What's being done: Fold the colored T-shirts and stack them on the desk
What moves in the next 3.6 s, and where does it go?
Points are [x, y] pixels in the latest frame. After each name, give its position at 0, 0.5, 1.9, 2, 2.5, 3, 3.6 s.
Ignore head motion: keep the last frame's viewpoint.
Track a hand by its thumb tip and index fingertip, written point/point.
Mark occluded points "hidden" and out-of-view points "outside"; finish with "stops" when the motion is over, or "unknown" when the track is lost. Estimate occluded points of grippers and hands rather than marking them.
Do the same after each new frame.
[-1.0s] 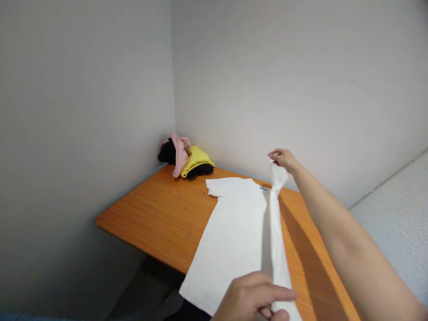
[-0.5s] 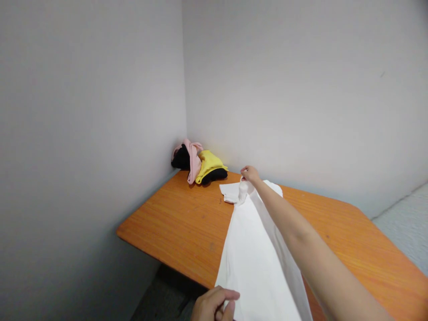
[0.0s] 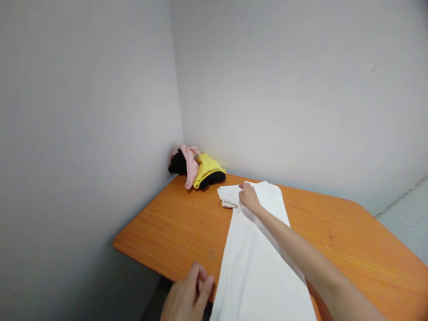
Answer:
white T-shirt: [257, 254] [253, 238] [255, 266] [273, 271] [273, 278] [273, 278] [273, 282]
left hand: [209, 264]/[207, 273] [227, 189]/[222, 188] [259, 205]/[259, 196] [250, 211]/[251, 203] [237, 232]/[230, 237] [225, 266]/[239, 261] outside
right hand: [243, 191]/[241, 187] [239, 211]/[252, 201] unknown

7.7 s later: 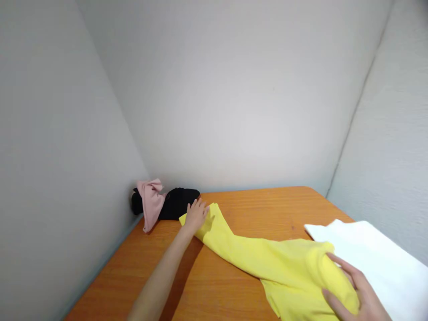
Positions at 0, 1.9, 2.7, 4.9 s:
yellow T-shirt: [288, 269] hidden [252, 258] [242, 275]
left hand: [210, 208]/[211, 208] [194, 205]/[191, 200] [217, 226]/[212, 215] outside

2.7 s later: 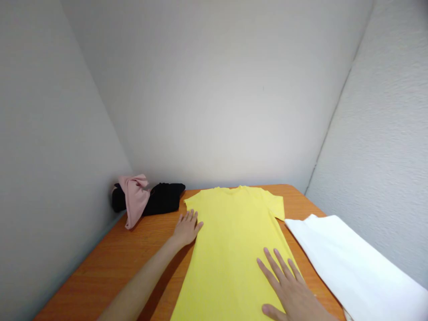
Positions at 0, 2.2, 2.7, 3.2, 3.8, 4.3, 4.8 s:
yellow T-shirt: [235, 254] [224, 272] [225, 275] [224, 274] [214, 245] [216, 259] [227, 245]
left hand: [202, 224]/[198, 214] outside unknown
right hand: [266, 308]/[260, 263] [211, 179]/[212, 174] [187, 198]/[190, 195] [196, 220]/[199, 208] [199, 219]/[200, 206] [197, 217]/[202, 205] [186, 294]/[192, 254]

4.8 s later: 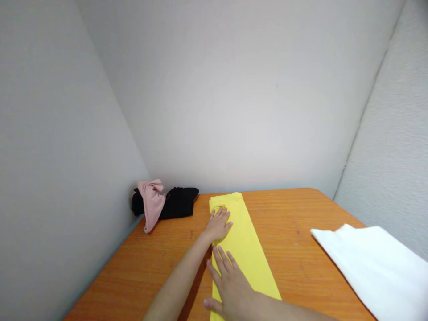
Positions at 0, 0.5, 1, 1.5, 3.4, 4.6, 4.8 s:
yellow T-shirt: [244, 254] [248, 302] [249, 305] outside [395, 289] stops
black T-shirt with heart logo: [179, 202] [179, 202] [179, 202] [179, 202] [179, 200] [260, 309] [262, 315]
left hand: [231, 223]/[231, 214] [221, 246]/[224, 231] outside [210, 264]/[212, 268] [197, 211]/[191, 204] outside/[239, 313] outside/[214, 303]
right hand: [203, 304]/[208, 261] outside outside [292, 291]/[295, 290] unknown

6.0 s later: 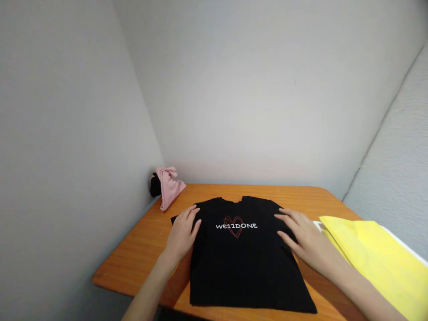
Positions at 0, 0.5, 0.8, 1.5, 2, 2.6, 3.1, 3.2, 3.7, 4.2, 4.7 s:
black T-shirt with heart logo: [241, 250] [241, 259] [241, 259] [238, 262] [223, 257] [206, 266] [212, 266] [212, 266] [209, 246] [226, 243] [224, 262]
left hand: [199, 221]/[201, 211] [213, 268]/[211, 245] [228, 268]/[222, 240] outside [241, 312]/[242, 299] [174, 313]/[176, 306] [162, 281]/[163, 285] [160, 257]/[163, 260] [182, 221]/[178, 225] [225, 240]/[226, 228] [227, 246]/[227, 228]
right hand: [282, 232]/[276, 218] outside/[271, 275] [253, 258]/[256, 231] [277, 218]/[283, 221] [250, 190]/[255, 190] [204, 212]/[206, 204] [186, 208]/[186, 202] [192, 217]/[190, 212] [193, 268]/[205, 236] [205, 277]/[203, 262] [233, 204]/[233, 201]

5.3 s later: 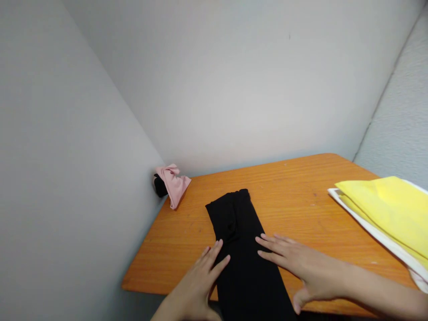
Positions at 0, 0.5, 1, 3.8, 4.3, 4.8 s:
black T-shirt with heart logo: [244, 254] [250, 261] [249, 256] hidden hidden [403, 211]
pink T-shirt: [175, 185] [175, 185] [175, 185] [224, 235] [249, 239] [283, 245]
plain black garment: [160, 186] [160, 186] [160, 186] hidden [203, 237] [172, 207]
left hand: outside/[230, 260] [233, 306]/[235, 295] [219, 258]/[222, 275] [221, 277]/[230, 268] [214, 243]/[216, 227] [208, 216]/[210, 220]
right hand: [300, 310]/[262, 256] outside/[281, 295] [283, 260]/[286, 277] [254, 254]/[252, 243] unknown

